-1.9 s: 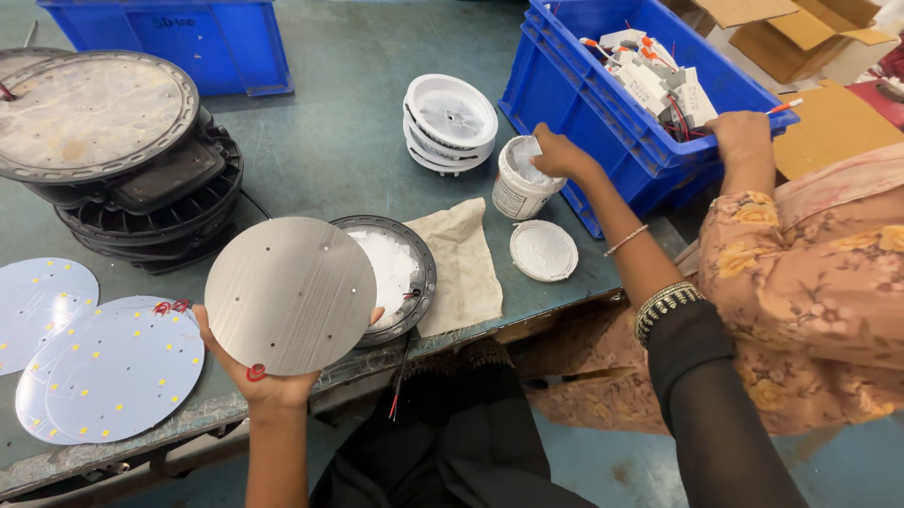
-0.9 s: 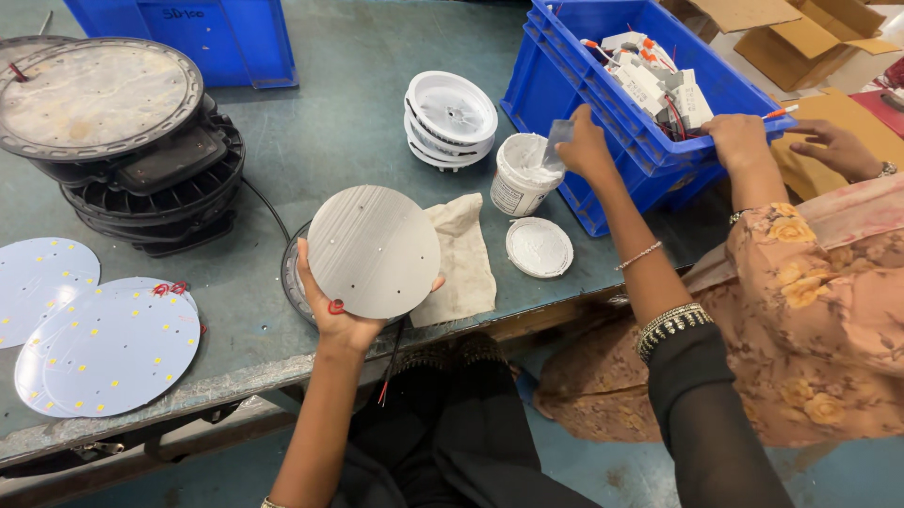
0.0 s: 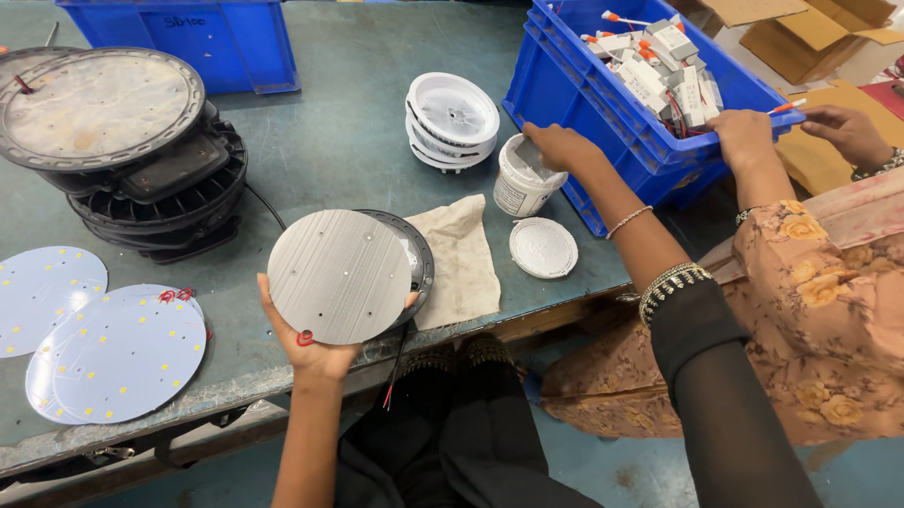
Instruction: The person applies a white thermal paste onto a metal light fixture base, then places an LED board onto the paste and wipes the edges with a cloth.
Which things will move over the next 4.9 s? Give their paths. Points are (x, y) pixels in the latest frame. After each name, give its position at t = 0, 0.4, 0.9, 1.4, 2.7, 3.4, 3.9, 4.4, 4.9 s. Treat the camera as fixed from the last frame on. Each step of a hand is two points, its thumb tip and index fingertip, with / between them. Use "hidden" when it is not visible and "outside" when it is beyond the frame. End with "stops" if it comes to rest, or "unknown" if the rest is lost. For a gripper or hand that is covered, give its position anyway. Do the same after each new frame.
round LED board with metal back: (339, 277) (331, 276) (349, 267) (388, 239) (401, 282) (409, 282) (417, 281) (418, 272) (415, 272)
flat metal scraper: (531, 152) (539, 161) (548, 157) (550, 140) (447, 243) (457, 236) (466, 250) (451, 283) (442, 338)
left hand: (258, 283)/(316, 249) (248, 285)/(306, 250) (267, 273)/(328, 241) (315, 232)/(374, 200) (380, 299)/(396, 240) (400, 310)/(404, 234) (410, 285)/(416, 228) (393, 255)/(419, 229) (361, 232)/(417, 229)
right hand: (546, 159)/(529, 134) (551, 167)/(550, 144) (547, 160)/(558, 146) (550, 142)/(547, 126) (430, 249)/(429, 239) (441, 240)/(439, 232) (440, 260)/(439, 246) (434, 285)/(427, 257) (447, 333)/(423, 317)

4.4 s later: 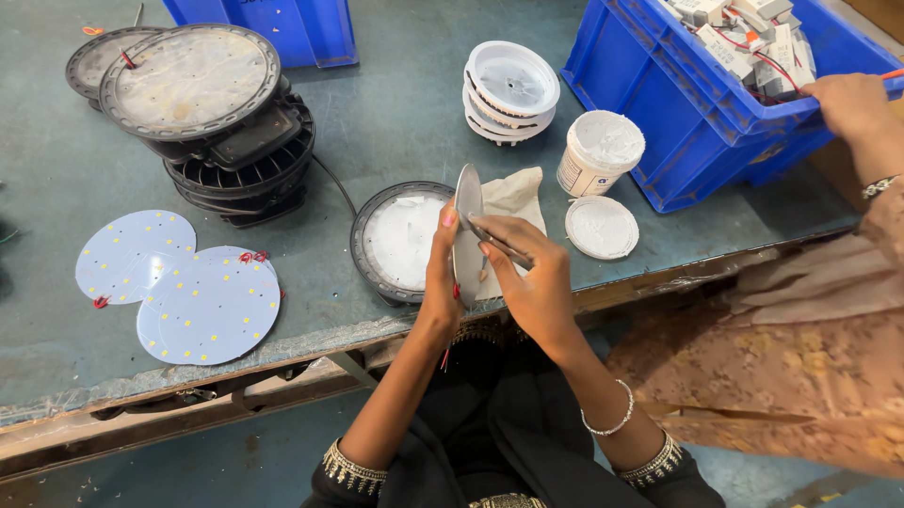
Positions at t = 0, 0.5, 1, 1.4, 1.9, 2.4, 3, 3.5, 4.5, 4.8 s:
round LED board with metal back: (468, 236) (464, 236) (447, 226) (432, 217) (426, 213) (410, 201) (410, 194) (415, 186) (430, 228) (420, 238)
flat metal scraper: (501, 244) (492, 298) (481, 220) (483, 219) (464, 231) (488, 205) (461, 217) (466, 238) (468, 201) (440, 264)
left hand: (445, 217)/(467, 195) (415, 195)/(467, 194) (395, 192)/(459, 193) (375, 193)/(435, 181) (370, 188)/(421, 175) (354, 193)/(398, 170) (379, 198)/(400, 163) (408, 213)/(398, 155) (400, 246)/(420, 210) (413, 266)/(404, 242)
right hand: (485, 246)/(478, 218) (496, 294)/(475, 276) (497, 231)/(476, 209) (493, 230)/(476, 214) (482, 244)/(460, 220) (480, 214)/(480, 199) (454, 226)/(451, 213) (452, 244)/(455, 229) (459, 210)/(448, 190) (449, 272)/(430, 254)

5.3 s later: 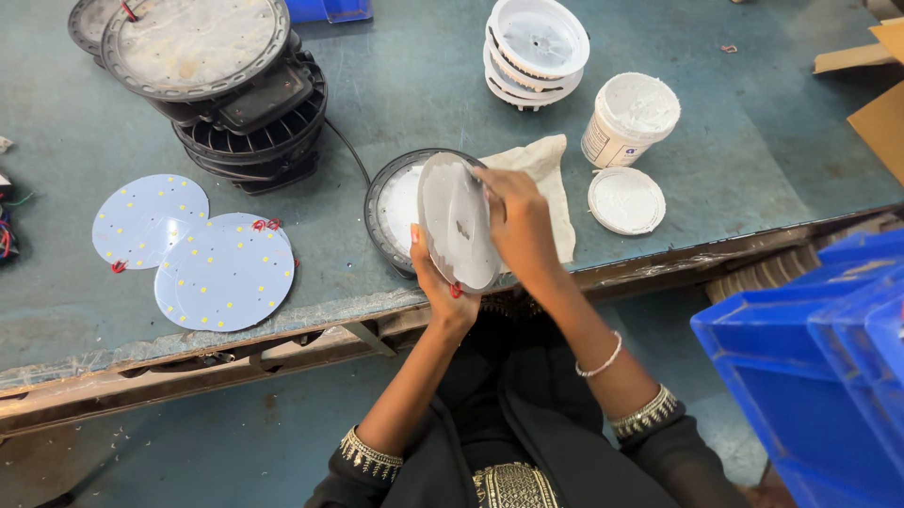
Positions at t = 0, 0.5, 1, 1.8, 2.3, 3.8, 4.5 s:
round LED board with metal back: (459, 223) (468, 225) (474, 229) (480, 220) (475, 224) (438, 202) (432, 205)
flat metal scraper: (484, 185) (516, 188) (498, 223) (494, 249) (480, 239) (498, 233) (510, 193)
left hand: (413, 231)/(450, 199) (425, 237)/(462, 206) (447, 238)/(461, 192) (438, 211)/(478, 199) (424, 203)/(475, 191) (382, 197)/(423, 166) (378, 220)/(424, 177)
right hand: (488, 193)/(478, 169) (503, 198)/(510, 194) (489, 231)/(493, 213) (490, 253)/(475, 223) (493, 244)/(466, 220) (496, 237)/(488, 215) (504, 196)/(506, 192)

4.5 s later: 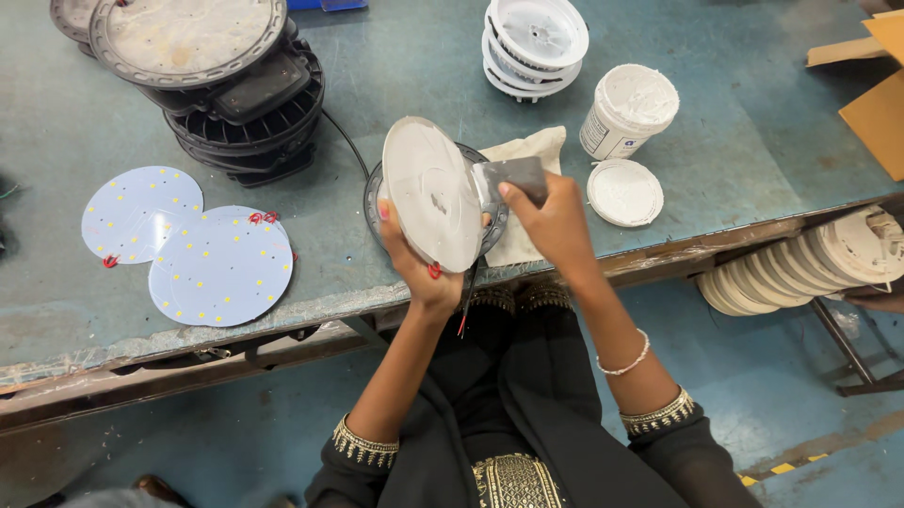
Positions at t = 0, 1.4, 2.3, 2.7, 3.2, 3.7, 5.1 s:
round LED board with metal back: (432, 195) (459, 226) (464, 233) (469, 239) (469, 238) (462, 239) (454, 235)
flat metal scraper: (510, 182) (468, 200) (458, 278) (467, 256) (495, 191) (498, 229) (491, 212)
left hand: (378, 210)/(424, 166) (404, 238)/(448, 210) (406, 233)/(454, 210) (416, 228)/(465, 210) (406, 225)/(467, 202) (395, 222)/(457, 202) (393, 213)/(451, 192)
right hand: (504, 185)/(506, 181) (483, 208)/(464, 189) (476, 290)/(454, 261) (474, 261)/(449, 236) (507, 196)/(480, 177) (521, 238)/(490, 217) (508, 223)/(487, 200)

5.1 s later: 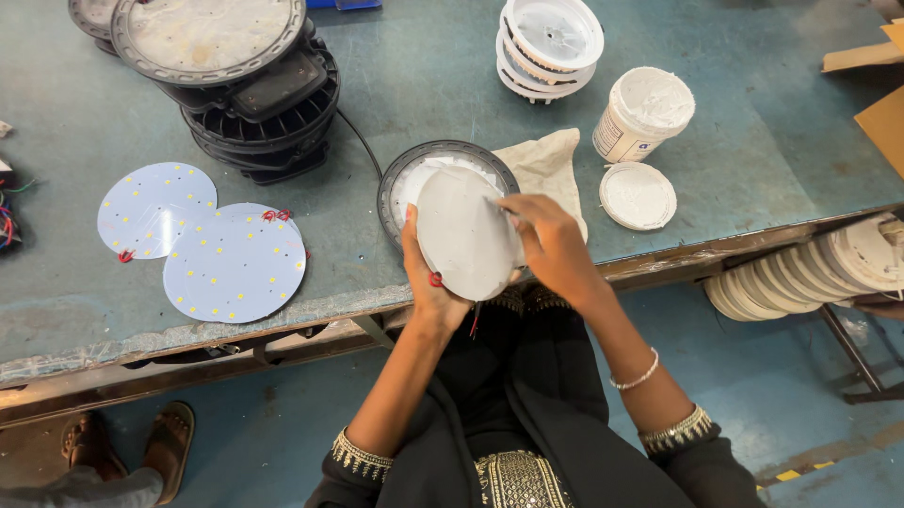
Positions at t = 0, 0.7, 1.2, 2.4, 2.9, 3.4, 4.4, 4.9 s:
round LED board with metal back: (466, 233) (426, 201) (437, 209) (403, 205) (490, 209) (500, 215) (477, 209) (508, 172)
flat metal scraper: (503, 212) (474, 257) (487, 188) (649, 193) (691, 206) (675, 208) (678, 225) (678, 225)
left hand: (407, 210)/(464, 191) (404, 225)/(400, 194) (387, 233)/(419, 199) (341, 215)/(377, 178) (503, 258)/(466, 161) (531, 277)/(496, 168) (529, 277)/(523, 181) (418, 260)/(410, 248)
right hand: (520, 223)/(500, 199) (473, 268)/(469, 247) (482, 190)/(480, 174) (653, 196)/(647, 197) (698, 205)/(712, 201) (689, 204)/(712, 199) (542, 232)/(534, 233) (570, 201)/(566, 201)

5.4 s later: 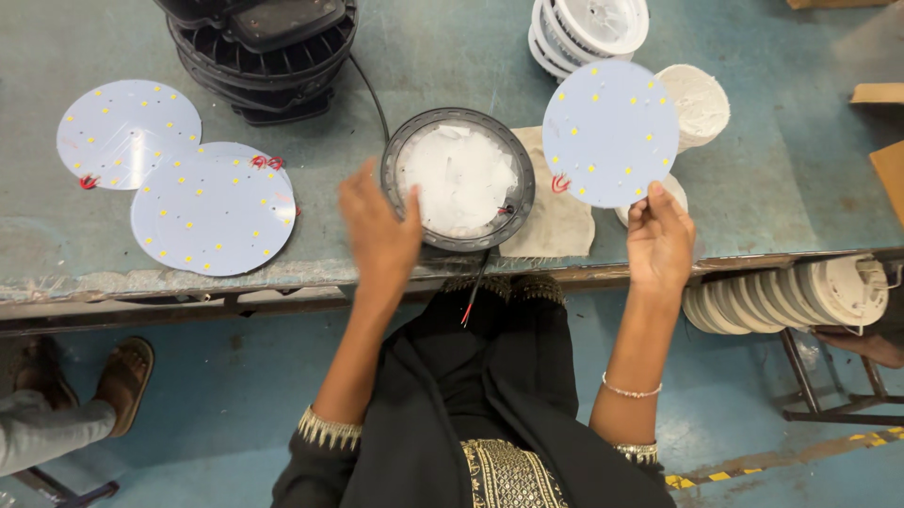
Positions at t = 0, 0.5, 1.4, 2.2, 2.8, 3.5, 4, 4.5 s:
round LED board with metal back: (610, 134) (609, 138) (570, 149) (503, 149) (500, 153) (467, 167) (461, 172) (461, 177)
left hand: (416, 192)/(373, 159) (422, 224)/(395, 197) (424, 232)/(400, 210) (441, 231)/(431, 224) (432, 235)/(433, 227) (434, 238)/(428, 228) (430, 241)/(424, 231) (421, 240)/(412, 225)
right hand: (659, 188)/(652, 185) (658, 190)/(651, 188) (622, 194)/(615, 192) (564, 186)/(558, 186) (558, 189)/(551, 190) (527, 197)/(521, 195) (522, 200)/(515, 200) (519, 197)/(512, 199)

